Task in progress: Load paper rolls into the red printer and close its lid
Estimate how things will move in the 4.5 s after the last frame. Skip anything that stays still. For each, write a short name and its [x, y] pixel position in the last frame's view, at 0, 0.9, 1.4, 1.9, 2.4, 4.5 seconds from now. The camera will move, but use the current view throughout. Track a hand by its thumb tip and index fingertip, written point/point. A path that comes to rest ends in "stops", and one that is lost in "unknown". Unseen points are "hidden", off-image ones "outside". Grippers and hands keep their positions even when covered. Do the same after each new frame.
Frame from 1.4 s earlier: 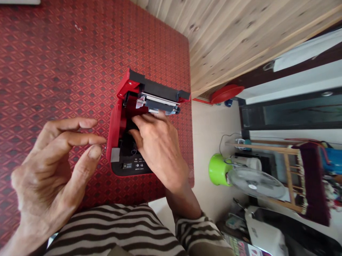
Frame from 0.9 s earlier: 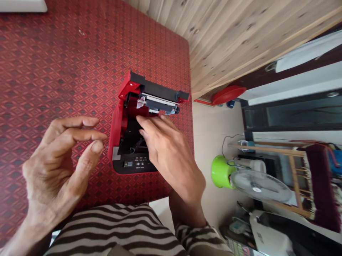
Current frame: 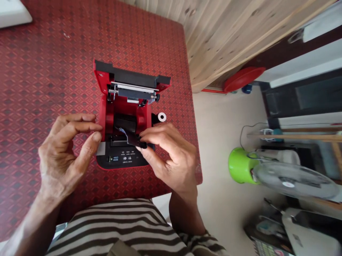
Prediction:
red and black printer with hinged lid: [127, 119] [127, 125] [128, 129] [127, 129] [126, 131] [126, 119]
right hand: [140, 143]/[140, 146] [135, 165]/[137, 156] [129, 160]/[136, 146] [127, 161]/[135, 147] [147, 139]/[139, 142] [135, 126]/[125, 119]

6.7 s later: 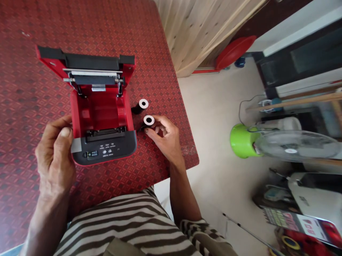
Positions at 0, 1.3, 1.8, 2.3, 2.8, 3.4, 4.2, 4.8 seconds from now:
black paper roll with white ends: [146, 124] [139, 115] [137, 112] stops
right hand: [145, 129]/[147, 120] [139, 121]/[139, 114] [136, 118]/[137, 112] stops

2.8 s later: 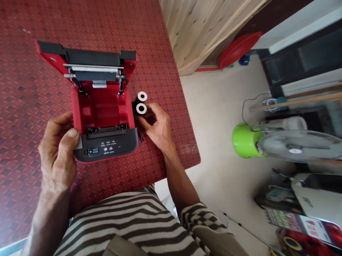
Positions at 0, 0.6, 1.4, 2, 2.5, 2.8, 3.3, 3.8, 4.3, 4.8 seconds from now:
black paper roll with white ends: [139, 111] [141, 110] [141, 109] [141, 110] [141, 110] [146, 109] [143, 110] stops

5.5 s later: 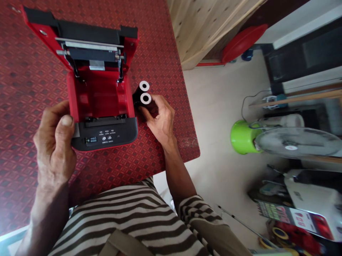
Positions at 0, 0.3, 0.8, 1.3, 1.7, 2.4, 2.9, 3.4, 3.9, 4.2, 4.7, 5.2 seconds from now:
right hand: [140, 107]/[143, 102] [141, 107]/[142, 101] [140, 107]/[143, 101] [140, 107]/[143, 102] [140, 106]/[143, 102] [140, 107]/[142, 101] [140, 107]/[143, 102] [141, 107]/[143, 102] [145, 105]/[147, 100] [141, 109]/[146, 96] [135, 93]/[139, 88] [139, 89]/[138, 87]

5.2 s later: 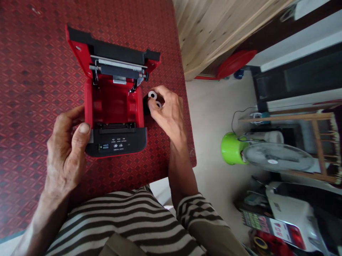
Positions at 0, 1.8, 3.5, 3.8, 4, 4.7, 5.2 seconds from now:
black paper roll with white ends: [150, 98] [145, 111] [121, 152] [121, 162] [120, 163] [131, 120] [151, 121]
left hand: [87, 125]/[85, 107] [138, 125]/[125, 108] unknown
right hand: [149, 99]/[147, 96] [143, 128]/[143, 104] [120, 175]/[108, 136] [121, 186]/[114, 151] [124, 171]/[117, 146] [137, 125]/[134, 114] [157, 128]/[155, 116]

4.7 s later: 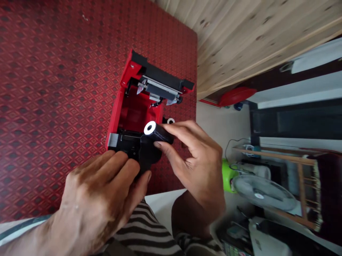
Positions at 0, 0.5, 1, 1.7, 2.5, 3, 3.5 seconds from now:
black paper roll with white ends: [159, 133] [177, 138] [152, 123] [137, 115] [142, 121] stops
left hand: [144, 170]/[140, 178] [157, 182]/[155, 190] [135, 163]/[132, 175] [128, 139]/[117, 157] [127, 135]/[116, 149] [90, 123]/[82, 126] unknown
right hand: [160, 138]/[160, 127] [177, 144]/[177, 133] [153, 130]/[149, 124] [142, 118]/[137, 120] [144, 143]/[135, 146] [147, 145]/[141, 142] [145, 151]/[143, 145]

